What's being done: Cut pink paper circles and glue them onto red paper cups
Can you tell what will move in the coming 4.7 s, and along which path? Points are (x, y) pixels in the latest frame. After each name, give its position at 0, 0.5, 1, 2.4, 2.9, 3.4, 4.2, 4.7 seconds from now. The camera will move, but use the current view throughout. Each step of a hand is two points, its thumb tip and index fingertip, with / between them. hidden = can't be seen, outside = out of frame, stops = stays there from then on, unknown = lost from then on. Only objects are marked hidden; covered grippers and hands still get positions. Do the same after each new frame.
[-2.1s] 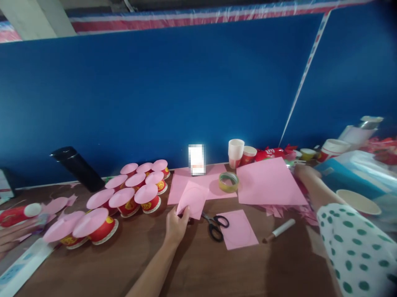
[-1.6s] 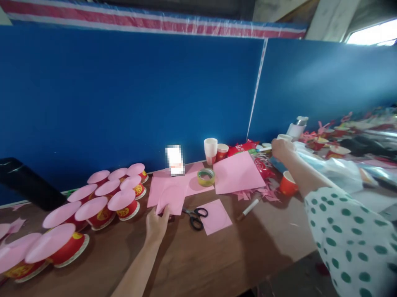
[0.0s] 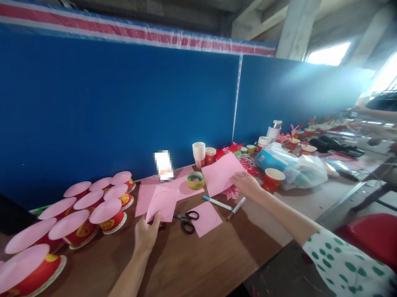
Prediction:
blue and white pen: (217, 203) (217, 203) (217, 203) (213, 143) (210, 147) stops
large pink paper sheet: (223, 173) (237, 148) (239, 158) stops
white marker with brown end: (236, 208) (236, 208) (236, 208) (236, 208) (236, 208) (232, 199) stops
right hand: (237, 181)/(230, 180) (256, 158)/(250, 152) (234, 174)/(234, 169) (216, 145)/(217, 144) (222, 170)/(219, 168) (236, 200)/(232, 202) (211, 170)/(211, 168) (205, 164)/(206, 163)

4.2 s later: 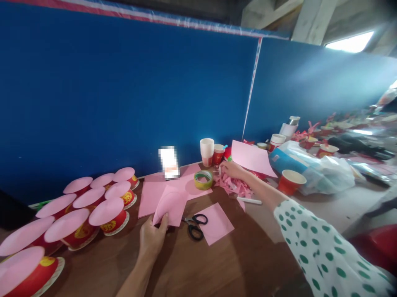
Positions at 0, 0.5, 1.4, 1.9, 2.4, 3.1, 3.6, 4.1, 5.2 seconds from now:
white pen with orange tip: hidden (216, 166) (224, 140) (226, 146) stops
right hand: (219, 169)/(219, 167) (213, 162)/(214, 161) (227, 136)/(228, 136) (234, 141)/(232, 138) (233, 184)/(232, 180) (226, 185)/(226, 182) (230, 174)/(230, 170) (223, 188)/(218, 187) (241, 215)/(238, 215)

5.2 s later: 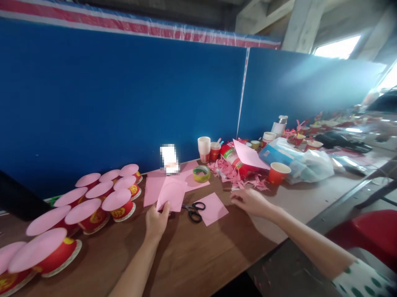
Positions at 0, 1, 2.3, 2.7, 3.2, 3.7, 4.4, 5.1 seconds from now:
pink paper square with drawn circle: (171, 195) (162, 192) (165, 188) (170, 189) (169, 188) (169, 188) (169, 188) (165, 187)
black-handled scissors: (192, 210) (192, 209) (192, 194) (194, 189) (193, 191) (194, 191) (190, 198) (192, 196)
left hand: (169, 202)/(168, 204) (162, 200)/(162, 200) (167, 193)/(165, 193) (172, 194)/(168, 195) (171, 194)/(166, 194) (171, 194)/(166, 194) (172, 194)/(167, 194) (168, 193)/(162, 194)
right hand: (234, 199)/(231, 200) (196, 201)/(199, 200) (192, 193)/(191, 194) (192, 192)/(192, 186) (191, 194)/(190, 187) (191, 196)/(191, 188) (188, 200)/(186, 198) (191, 200)/(193, 194)

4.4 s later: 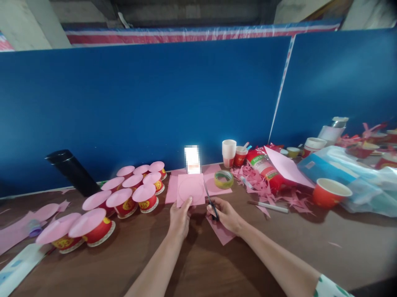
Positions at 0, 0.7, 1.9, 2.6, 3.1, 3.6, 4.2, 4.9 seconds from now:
black-handled scissors: (211, 204) (213, 202) (218, 204) (245, 161) (244, 163) (244, 162) (215, 195) (214, 197)
right hand: (208, 206)/(206, 203) (211, 207)/(214, 200) (218, 206)/(217, 203) (247, 151)/(245, 160) (245, 156)/(245, 163) (244, 157)/(244, 163) (211, 197)/(212, 190) (211, 200)/(211, 196)

